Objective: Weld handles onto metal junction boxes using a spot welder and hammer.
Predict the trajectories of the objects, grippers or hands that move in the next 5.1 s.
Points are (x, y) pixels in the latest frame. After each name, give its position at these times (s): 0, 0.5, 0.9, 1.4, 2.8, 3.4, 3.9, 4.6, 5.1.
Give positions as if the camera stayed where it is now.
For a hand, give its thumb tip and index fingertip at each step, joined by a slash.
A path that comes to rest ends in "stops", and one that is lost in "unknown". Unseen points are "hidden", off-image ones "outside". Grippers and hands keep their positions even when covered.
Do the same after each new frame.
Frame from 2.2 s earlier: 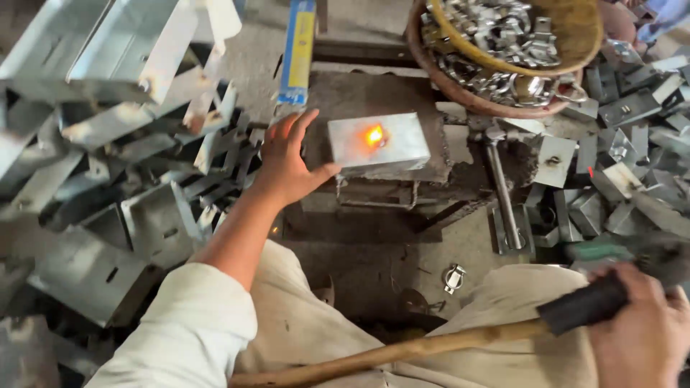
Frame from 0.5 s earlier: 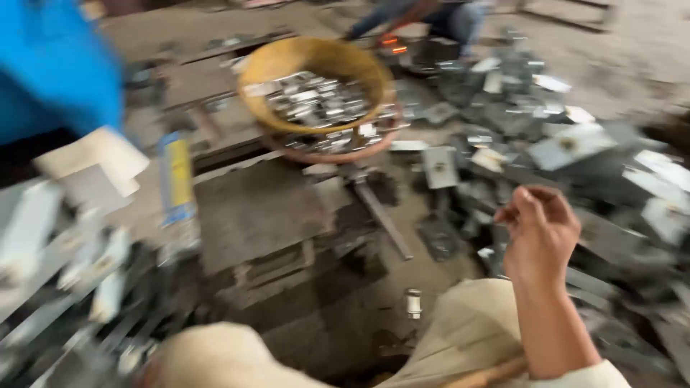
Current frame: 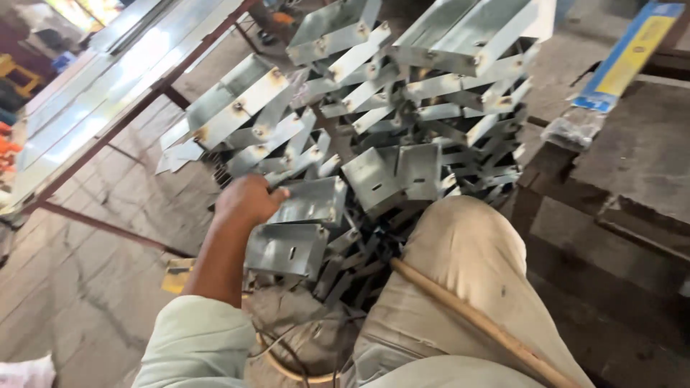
galvanized metal box: (307, 202) (352, 147) (637, 190) outside outside outside outside (684, 226) (679, 230)
steel ring handle: hidden hidden hidden hidden outside outside outside outside (687, 209)
left hand: (294, 196)/(274, 196) (349, 153)/(345, 155) (612, 121)/(624, 135) outside outside outside outside outside outside

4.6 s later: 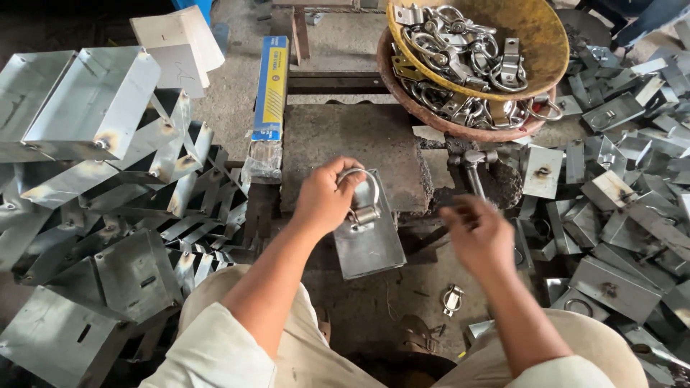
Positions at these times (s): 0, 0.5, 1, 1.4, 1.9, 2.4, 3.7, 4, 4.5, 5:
galvanized metal box: (367, 228) (367, 232) (367, 231) (370, 224) (376, 220) (371, 167) (350, 163) stops
steel ring handle: (363, 205) (360, 210) (361, 208) (362, 206) (366, 206) (353, 143) (347, 154) stops
metal-handled hammer: (478, 189) (479, 203) (471, 207) (461, 212) (447, 219) (477, 200) (460, 173) stops
welding electrode holder with green lever: hidden hidden hidden hidden hidden hidden (613, 293) (469, 248) (440, 247) (437, 249)
left hand: (365, 178)/(365, 177) (364, 183)/(359, 178) (360, 179)/(361, 173) (362, 183)/(346, 163) (351, 185)/(344, 179) (355, 192)/(353, 189) (341, 153)/(341, 149) stops
right hand: (442, 216)/(452, 208) (475, 233)/(490, 209) (549, 283)/(548, 280) (451, 281)/(460, 243) (456, 279)/(471, 241) (488, 233)/(493, 206) (646, 280)/(620, 271) (460, 238)/(481, 229) (417, 245)/(448, 222) (412, 247)/(444, 222)

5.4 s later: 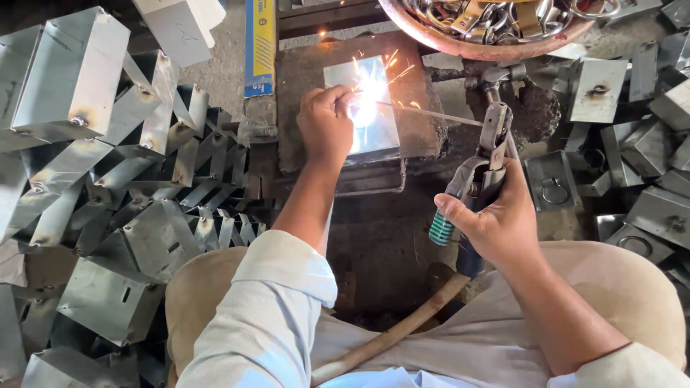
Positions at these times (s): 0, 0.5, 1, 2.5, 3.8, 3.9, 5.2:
galvanized metal box: (362, 108) (362, 108) (362, 108) (362, 108) (340, 114) (351, 111) (367, 138)
steel ring handle: (359, 99) (363, 102) (368, 104) (359, 101) (337, 135) (347, 130) hidden
welding electrode holder with green lever: (479, 192) (481, 193) (481, 191) (505, 183) (575, 178) (548, 194) (493, 198)
left hand: (345, 98)/(348, 93) (343, 99)/(346, 92) (351, 98)/(350, 97) (347, 95)/(342, 93) (293, 164)/(365, 157) (306, 150)/(335, 145) (294, 151)/(281, 129)
right hand: (440, 199)/(474, 170) (441, 200)/(477, 167) (445, 197)/(483, 161) (493, 168)/(512, 159) (603, 145)/(584, 151) (577, 159)/(572, 158) (461, 213)/(487, 180)

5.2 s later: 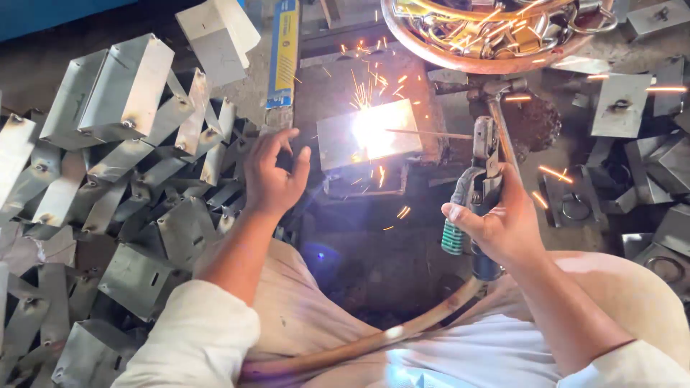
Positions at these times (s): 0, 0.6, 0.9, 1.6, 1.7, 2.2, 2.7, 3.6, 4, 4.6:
welding electrode holder with green lever: (480, 197) (480, 197) (481, 196) (510, 179) (464, 206) (373, 247) (372, 242) (375, 240) (376, 239) (428, 237)
left hand: (306, 150)/(296, 131) (344, 215)/(340, 198) (363, 241)/(360, 222) (373, 274)/(374, 250) (376, 275)/(377, 252) (382, 271)/(384, 249) (381, 275)/(383, 251) (380, 271)/(383, 247) (381, 272)/(383, 247) (369, 241)/(370, 219)
right hand: (449, 210)/(476, 182) (450, 206)/(474, 179) (454, 202)/(474, 176) (508, 193)/(511, 156) (464, 227)/(474, 173) (383, 275)/(383, 223) (378, 267)/(378, 216) (382, 266)/(380, 213) (383, 264)/(380, 210) (428, 267)/(432, 221)

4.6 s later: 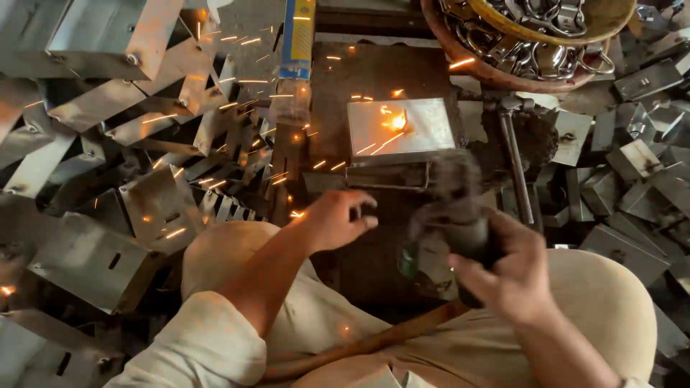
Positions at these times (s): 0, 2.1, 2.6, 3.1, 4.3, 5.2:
welding electrode holder with green lever: (458, 226) hidden hidden hidden outside hidden
galvanized metal box: hidden hidden outside (122, 273) (482, 143) (428, 152)
left hand: (373, 227)/(371, 206) (235, 299)/(230, 257) outside (34, 279)/(61, 288) (506, 2)/outside (451, 97)/(445, 108)
right hand: (456, 254)/(463, 212) (574, 155)/(562, 157) unknown

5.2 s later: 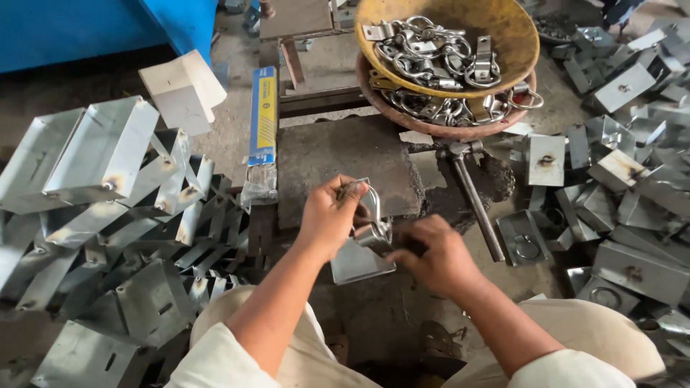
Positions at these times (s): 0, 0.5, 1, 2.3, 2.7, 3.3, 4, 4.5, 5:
metal-handled hammer: (475, 202) (472, 182) (463, 181) (473, 192) stops
welding electrode holder with green lever: hidden hidden hidden hidden hidden (440, 237) (424, 236) stops
galvanized metal box: (359, 237) (364, 229) (370, 218) (348, 170) stops
steel ring handle: (372, 221) (357, 212) (357, 203) (344, 159) (344, 159) (343, 160) (344, 160) (344, 159) hidden
left hand: (364, 184)/(365, 192) (357, 190)/(351, 180) (337, 180)/(340, 175) (343, 159)/(334, 156) (338, 157)/(337, 152) stops
right hand: (392, 257)/(402, 230) (480, 213)/(488, 190) (474, 212)/(485, 190) unknown

